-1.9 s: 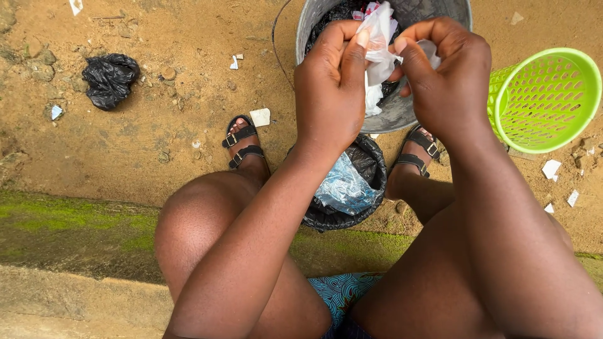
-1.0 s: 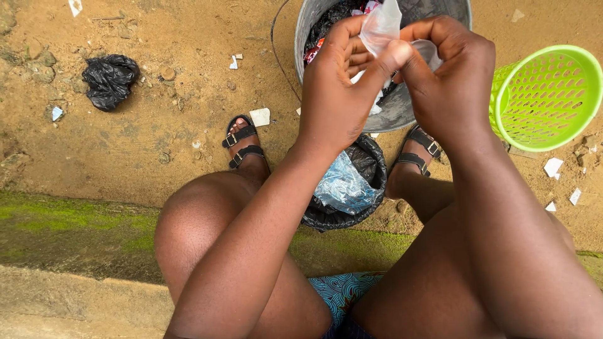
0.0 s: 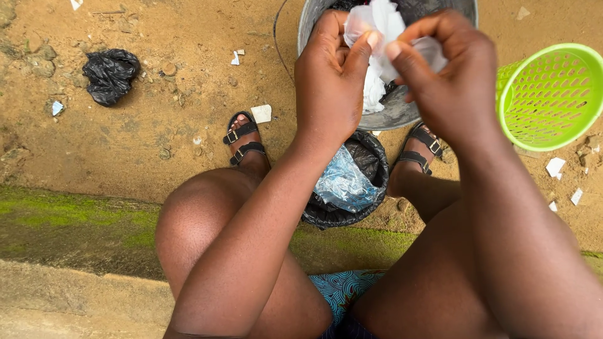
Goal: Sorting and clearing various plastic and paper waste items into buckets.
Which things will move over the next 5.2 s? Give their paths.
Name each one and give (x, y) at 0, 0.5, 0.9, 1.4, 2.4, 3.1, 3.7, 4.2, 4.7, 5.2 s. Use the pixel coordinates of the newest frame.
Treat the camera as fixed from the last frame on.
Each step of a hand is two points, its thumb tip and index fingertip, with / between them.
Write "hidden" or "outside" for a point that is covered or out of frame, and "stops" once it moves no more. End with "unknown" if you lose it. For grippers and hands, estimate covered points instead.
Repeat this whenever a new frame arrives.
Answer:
translucent white plastic film: (377, 34) (388, 45) (409, 23) (334, 9) (379, 40) (390, 59) (382, 57) (384, 57) (397, 54) (394, 61)
left hand: (373, 36)/(367, 32) (378, 46)/(378, 43) (369, 39)/(367, 33) (305, 9)/outside (380, 36)/(381, 43) (387, 44)/(375, 53) (381, 51)/(381, 47) (375, 50)/(376, 43) (374, 54)/(372, 43) (399, 49)/(373, 39)
right hand: (392, 46)/(404, 44) (401, 46)/(404, 53) (460, 10)/(456, 16) outside/(519, 12) (384, 53)/(397, 41) (441, 14)/(438, 32) (402, 52)/(409, 54) (394, 53)/(416, 32) (429, 17)/(441, 31) (399, 40)/(411, 45)

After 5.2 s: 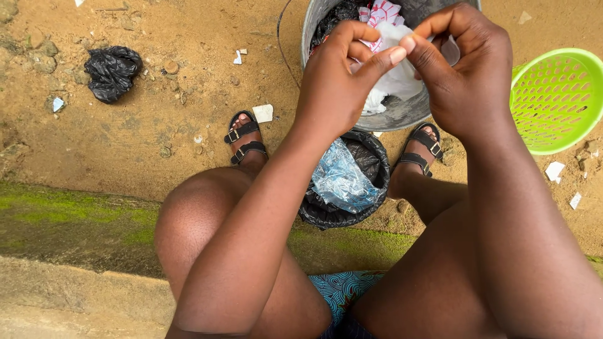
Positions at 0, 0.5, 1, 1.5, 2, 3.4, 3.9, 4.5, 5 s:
translucent white plastic film: (398, 61) (380, 55) (390, 60) (403, 30) (401, 44) (376, 39) (389, 35) (268, 4) (375, 17)
left hand: (402, 49)/(377, 39) (368, 39)/(367, 35) (384, 50)/(380, 46) (360, 29)/(358, 36) (363, 19)/(380, 13) (336, 13)/(361, 15) (359, 16)/(385, 10) outside (357, 33)/(374, 2)
right hand: (403, 40)/(415, 45) (431, 25)/(443, 24) (388, 55)/(396, 49) outside/(467, 0) (451, 5)/(453, 17) (419, 34)/(412, 47) (397, 57)/(397, 73) (402, 73)/(396, 94) (438, 17)/(423, 45)

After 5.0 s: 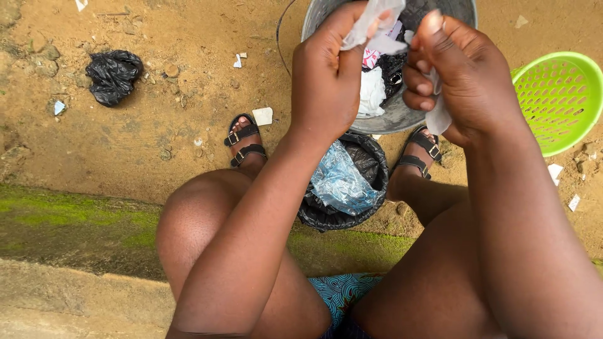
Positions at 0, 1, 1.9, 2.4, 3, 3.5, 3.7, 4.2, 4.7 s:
translucent white plastic film: (374, 21) (359, 27) (378, 59) (379, 64) (376, 49) (380, 52) (383, 55) (370, 47) (388, 53)
left hand: (356, 36)/(373, 6) (353, 45)/(363, 24) (376, 64)/(388, 48) (378, 71)/(390, 57) (388, 52)/(383, 41) (381, 51)/(379, 46) (377, 58)/(380, 50) (366, 42)/(367, 40) (377, 44)/(380, 44)
right hand: (436, 21)/(421, 48) (425, 35)/(421, 39) (396, 58)/(404, 57) (395, 59)/(403, 58) (399, 58)/(407, 62) (392, 55)/(405, 53) (394, 52)/(402, 53) (424, 30)/(420, 30) (406, 38)/(415, 43)

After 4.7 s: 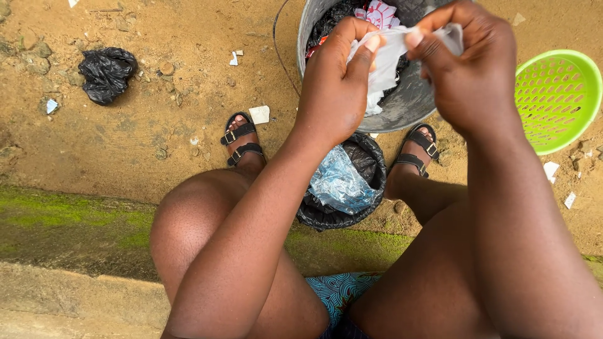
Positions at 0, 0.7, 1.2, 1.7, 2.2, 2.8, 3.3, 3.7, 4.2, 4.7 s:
translucent white plastic film: (388, 52) (380, 49) (389, 52) (380, 24) (388, 22) (436, 43) (364, 43) (383, 47) (385, 52) (399, 52)
left hand: (377, 42)/(379, 43) (370, 36)/(363, 35) (380, 45)/(380, 37) (345, 21)/(350, 20) (353, 28)/outside (394, 51)/(390, 46) (353, 19)/(360, 20) (388, 44)/(382, 29) (386, 46)/(384, 33) (385, 40)/(383, 27)
right hand: (406, 36)/(415, 41) (402, 41)/(413, 45) (410, 31)/(421, 42) outside/(461, 18) outside/(467, 13) (461, 10)/(452, 18) (472, 8)/(480, 15) (394, 47)/(399, 41) (398, 55)/(399, 48) (396, 57)/(405, 50)

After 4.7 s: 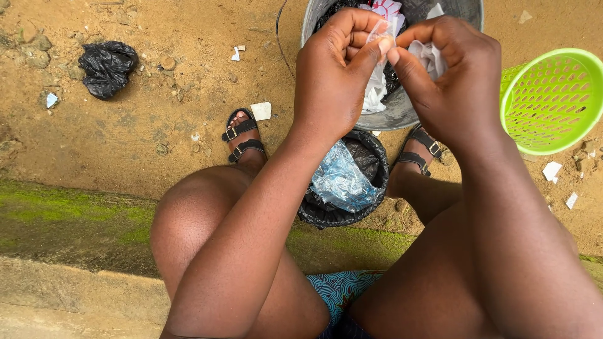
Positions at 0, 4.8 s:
translucent white plastic film: (400, 52) (356, 158)
right hand: (397, 56)/(407, 50) (328, 197)/(334, 171)

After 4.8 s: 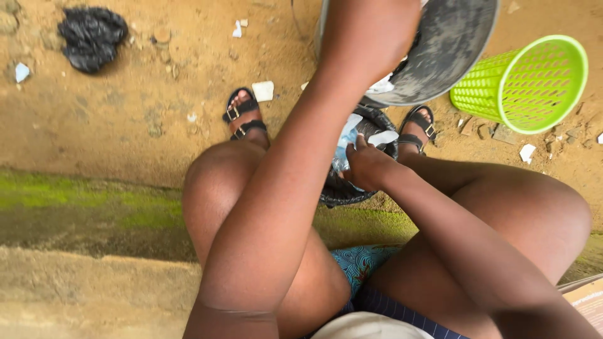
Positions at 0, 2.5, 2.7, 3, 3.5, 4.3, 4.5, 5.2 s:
translucent white plastic film: (369, 137) (364, 122) (365, 121) (367, 119) (359, 134) stops
crumpled white paper: hidden (438, 2) (438, 2) (438, 2) outside outside outside outside
right hand: (344, 173)/(348, 149) (359, 151)/(356, 138) (363, 147)/(362, 138) (355, 148)/(355, 140) (359, 59)/(359, 62) (385, 22)/(389, 15) (453, 8)/outside outside

